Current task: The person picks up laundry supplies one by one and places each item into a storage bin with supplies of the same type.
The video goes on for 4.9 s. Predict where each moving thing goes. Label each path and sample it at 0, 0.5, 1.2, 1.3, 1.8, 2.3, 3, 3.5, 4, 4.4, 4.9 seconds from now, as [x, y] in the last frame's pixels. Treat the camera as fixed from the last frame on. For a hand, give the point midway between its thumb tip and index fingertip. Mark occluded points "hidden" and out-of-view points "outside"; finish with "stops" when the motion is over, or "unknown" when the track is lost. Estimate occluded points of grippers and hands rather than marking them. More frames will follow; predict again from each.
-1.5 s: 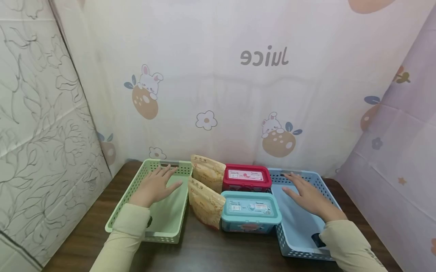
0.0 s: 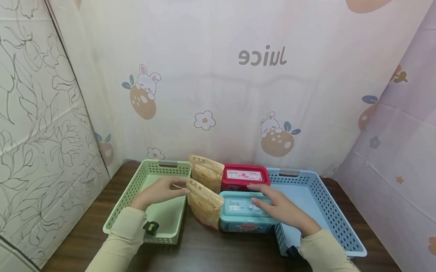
yellow laundry soap pouch: [204, 204] [204, 204] [204, 204] [204, 204] [204, 204] [204, 205] [204, 202] [206, 197] [207, 190] [206, 187] [205, 185]
left hand: [195, 187] [196, 188] [196, 189] [196, 190] [196, 190] [195, 190] [197, 188] [198, 180] [198, 172] [197, 168] [195, 168]
right hand: [256, 196] [244, 200] [225, 213] [225, 214] [225, 217] [224, 217] [225, 213] [224, 207] [226, 200] [226, 196] [228, 188]

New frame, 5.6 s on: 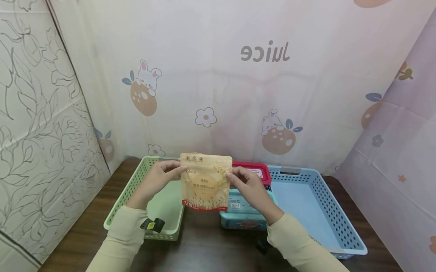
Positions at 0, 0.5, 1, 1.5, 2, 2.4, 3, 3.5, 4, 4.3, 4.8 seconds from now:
yellow laundry soap pouch: [206, 183] [206, 181] [205, 181] [200, 178] [192, 172] [179, 168] [166, 166] [160, 165] [160, 168] [161, 171] [161, 174]
left hand: [193, 169] [192, 170] [189, 168] [183, 165] [175, 160] [164, 156] [149, 154] [142, 153] [144, 159] [146, 161] [147, 163]
right hand: [233, 176] [234, 172] [233, 170] [227, 167] [219, 162] [207, 159] [192, 156] [185, 156] [184, 162] [184, 166] [183, 169]

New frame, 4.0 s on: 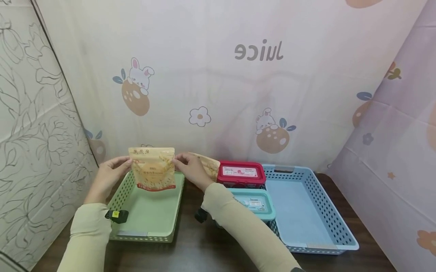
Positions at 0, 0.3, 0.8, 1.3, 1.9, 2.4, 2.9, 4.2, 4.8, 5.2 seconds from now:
left hand: [136, 159] [139, 162] [140, 164] [140, 165] [139, 166] [139, 167] [140, 168] [137, 173] [145, 173] [155, 171]
right hand: [178, 162] [178, 166] [177, 169] [176, 170] [178, 170] [176, 173] [175, 173] [179, 173] [184, 174] [188, 175]

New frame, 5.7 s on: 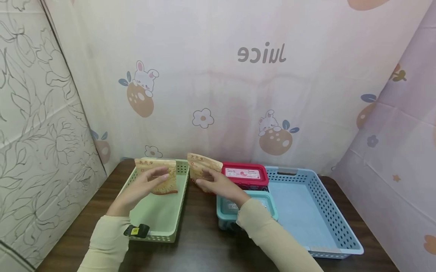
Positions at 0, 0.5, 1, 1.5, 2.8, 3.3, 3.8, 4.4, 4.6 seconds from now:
left hand: [173, 173] [184, 176] [189, 177] [195, 174] [200, 165] [200, 162] [198, 162] [201, 165] [202, 166]
right hand: [205, 176] [216, 177] [225, 179] [231, 178] [228, 174] stops

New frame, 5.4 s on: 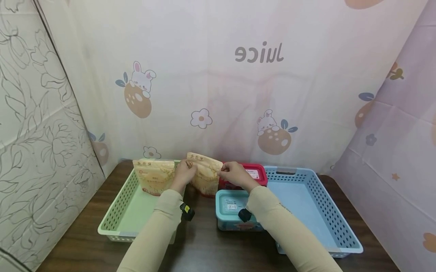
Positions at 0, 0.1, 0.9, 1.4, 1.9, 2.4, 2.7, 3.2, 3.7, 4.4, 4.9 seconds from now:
yellow laundry soap pouch: [205, 175] [206, 173] [207, 167] [208, 163] [209, 160] [209, 155] [209, 155] [210, 156] [213, 159] [212, 163] [211, 166]
left hand: [199, 167] [198, 167] [201, 155] [199, 151] [198, 147] [197, 141] [196, 141] [196, 144] [198, 147] [197, 150] [196, 153]
right hand: [225, 175] [225, 175] [228, 169] [230, 163] [232, 159] [233, 152] [234, 150] [237, 148] [240, 148] [240, 151] [239, 153]

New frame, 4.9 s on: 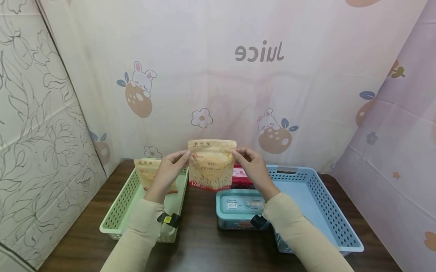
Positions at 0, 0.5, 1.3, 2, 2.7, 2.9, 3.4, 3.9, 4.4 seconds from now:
yellow laundry soap pouch: [211, 165] [205, 166] [183, 170] [169, 173] [152, 180] [152, 183] [152, 188] [151, 190] [150, 191]
left hand: [196, 152] [189, 154] [164, 158] [151, 162] [134, 168] [134, 170] [135, 176] [134, 180] [133, 182]
right hand: [239, 153] [233, 153] [210, 158] [196, 163] [177, 170] [176, 173] [175, 178] [174, 181] [172, 183]

